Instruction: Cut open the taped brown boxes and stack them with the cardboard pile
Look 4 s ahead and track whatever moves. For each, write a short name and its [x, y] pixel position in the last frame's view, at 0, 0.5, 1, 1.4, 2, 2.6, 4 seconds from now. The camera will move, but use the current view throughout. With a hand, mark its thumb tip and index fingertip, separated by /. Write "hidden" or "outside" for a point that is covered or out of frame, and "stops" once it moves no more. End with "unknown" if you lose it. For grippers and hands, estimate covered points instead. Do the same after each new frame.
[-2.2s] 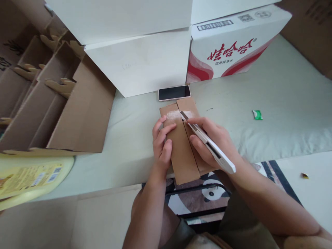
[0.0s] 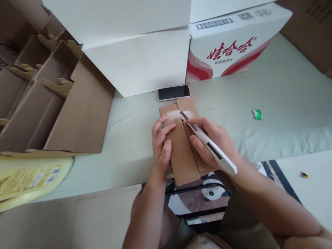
white utility knife: [210, 145] [210, 144] [210, 144] [212, 146] [200, 143] [196, 147] [208, 113]
small taped brown box: [185, 143] [185, 143] [184, 143] [184, 143] [183, 142] [183, 142] [172, 125]
left hand: [168, 140]/[175, 127] [169, 140]/[175, 127] [169, 140]/[175, 127] [169, 140]/[175, 127] [169, 140]/[174, 127] [169, 140]/[173, 128] [140, 132]/[141, 130]
right hand: [192, 136]/[187, 125] [191, 136]/[186, 125] [192, 136]/[187, 126] [194, 137]/[188, 128] [184, 134]/[179, 123] [188, 135]/[180, 131] [204, 130]/[197, 115]

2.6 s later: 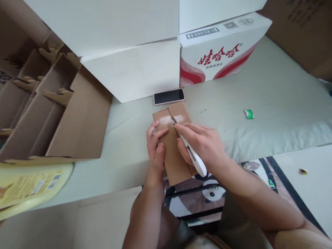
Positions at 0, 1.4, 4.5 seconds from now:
white utility knife: [189, 148] [204, 115] [200, 122]
small taped brown box: [176, 144] [165, 129] [313, 40]
left hand: [163, 143]/[167, 131] [136, 136]/[138, 134] [114, 135]/[127, 133]
right hand: [180, 137]/[173, 134] [200, 131]/[192, 117] [322, 80]/[325, 87]

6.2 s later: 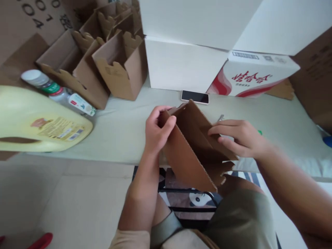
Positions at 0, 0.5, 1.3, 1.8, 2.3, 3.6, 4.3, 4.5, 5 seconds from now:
white utility knife: [221, 119] [221, 119] [221, 119] [221, 119] [221, 119] [212, 125] [255, 129] [244, 136] [248, 139]
small taped brown box: [196, 147] [198, 134] [202, 136] [182, 125] [196, 102] [194, 127] [213, 134] stops
left hand: [175, 115]/[172, 111] [160, 116]/[162, 111] [183, 114]/[183, 110] [151, 107]/[155, 103] [166, 107]/[169, 122] [179, 115]/[179, 107] [195, 121]/[196, 113] stops
right hand: [219, 138]/[206, 138] [213, 154]/[211, 138] [213, 157]/[202, 144] [213, 139]/[204, 126] [207, 142]/[212, 118] [215, 134]/[215, 123] [251, 137]/[249, 138] [238, 141]/[237, 141] [243, 144]/[241, 147]

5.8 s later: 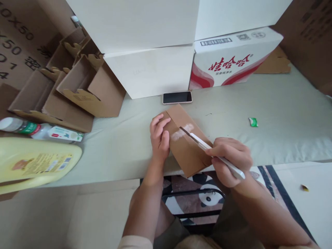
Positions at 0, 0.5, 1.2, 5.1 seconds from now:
white utility knife: [214, 153] [204, 155] [206, 151] [199, 119]
small taped brown box: [187, 141] [185, 140] [185, 139] [169, 125]
left hand: [166, 130]/[169, 120] [166, 130]/[170, 120] [165, 130]/[171, 120] [143, 125]/[139, 131]
right hand: [213, 156]/[207, 162] [203, 157]/[198, 161] [207, 154]/[200, 156] [202, 133]/[198, 138]

